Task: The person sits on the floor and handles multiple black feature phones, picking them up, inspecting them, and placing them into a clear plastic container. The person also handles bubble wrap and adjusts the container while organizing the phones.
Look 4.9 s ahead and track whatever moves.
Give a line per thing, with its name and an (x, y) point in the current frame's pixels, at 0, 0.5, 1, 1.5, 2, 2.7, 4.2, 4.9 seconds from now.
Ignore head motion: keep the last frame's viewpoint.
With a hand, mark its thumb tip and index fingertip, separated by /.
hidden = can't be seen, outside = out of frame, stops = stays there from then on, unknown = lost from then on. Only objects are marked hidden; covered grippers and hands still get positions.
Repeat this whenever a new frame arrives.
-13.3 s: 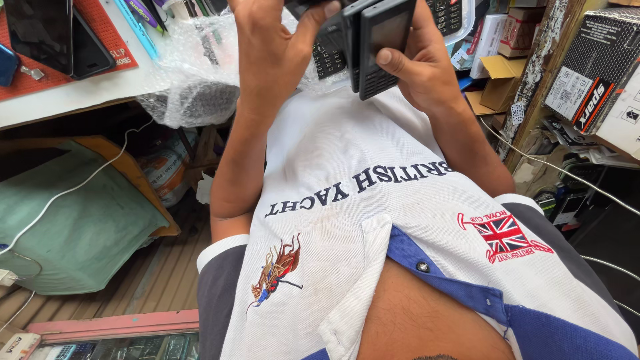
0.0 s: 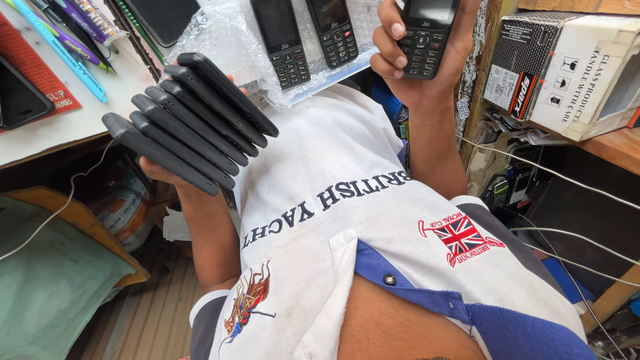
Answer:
stack of black feature phones: hidden hidden hidden (240, 96) (223, 101) (203, 107) stops
black Jio feature phone: (428, 32) (429, 31) outside (382, 17) hidden hidden hidden hidden
black Jio feature phone: hidden hidden hidden (297, 53) (348, 39) (391, 24) hidden hidden
black Jio feature phone: hidden hidden hidden hidden hidden hidden (356, 40) (374, 27)
right hand: outside/(413, 13) (471, 3)/(411, 7) outside (317, 77)/(310, 26) (365, 38)/(366, 5) (411, 10)/outside (380, 35)/(384, 11) (391, 16)/outside

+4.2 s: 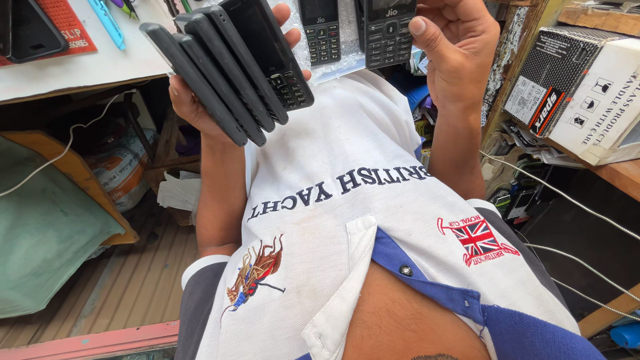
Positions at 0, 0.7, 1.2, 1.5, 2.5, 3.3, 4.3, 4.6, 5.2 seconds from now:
stack of black feature phones: (230, 65) (225, 67) (223, 70) (223, 71) (242, 72) (210, 64) (223, 64) (204, 64) (206, 64)
black Jio feature phone: (389, 28) (409, 17) (416, 17) (405, 18) hidden hidden hidden hidden hidden
black Jio feature phone: hidden hidden hidden hidden hidden hidden (357, 28) (430, 17) (426, 18)
left hand: (169, 85)/(243, 15) (165, 88)/(239, 10) (161, 91)/(233, 14) (164, 88)/(233, 18) (190, 84)/(243, 38) (149, 77)/(206, 15) (163, 68)/(218, 21) (149, 69)/(204, 30) (150, 65)/(202, 30)
right hand: (415, 26)/(424, 1) (429, 9)/outside (435, 2)/outside (390, 14)/outside (364, 46)/(373, 16) unknown

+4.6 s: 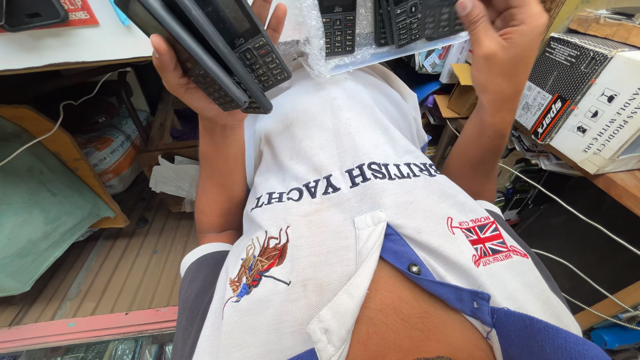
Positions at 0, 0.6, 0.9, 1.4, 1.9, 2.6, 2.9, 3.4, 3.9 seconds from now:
stack of black feature phones: (210, 48) (213, 48) (212, 50) (212, 51) (214, 55) (223, 56) (231, 56) (264, 45) (283, 47)
black Jio feature phone: (443, 15) (439, 15) (436, 16) (431, 18) (447, 19) (427, 20) (421, 16) (425, 14) hidden
left hand: (152, 49)/(213, 12) (154, 45)/(211, 12) (152, 50)/(208, 11) (152, 51)/(209, 9) (152, 55)/(212, 20) (162, 51)/(225, 34) (172, 48)/(232, 19) (266, 39)/(293, 14) (247, 10)/outside
right hand: (463, 0)/outside (406, 21)/outside (444, 15)/outside (404, 24)/outside (419, 21)/outside (399, 27)/outside (392, 29)/outside (301, 85)/(305, 26) (354, 47)/outside

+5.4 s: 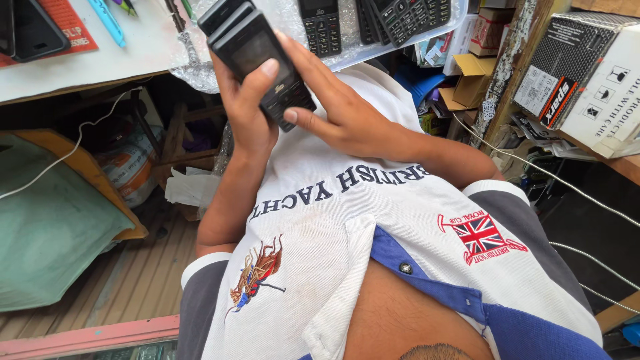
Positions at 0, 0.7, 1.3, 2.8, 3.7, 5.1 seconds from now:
stack of black feature phones: (262, 68) (289, 66) (239, 64) (324, 35) (322, 13) (282, 27)
left hand: (266, 67)/(241, 27) (292, 60)/(259, 15) (206, 43)/(225, 17) (315, 19)/outside (322, 47)/outside (296, 30)/outside
right hand: (290, 115)/(290, 45) (307, 109)/(311, 26) (330, 48)/outside (332, 76)/outside (333, 30)/outside (388, 23)/outside

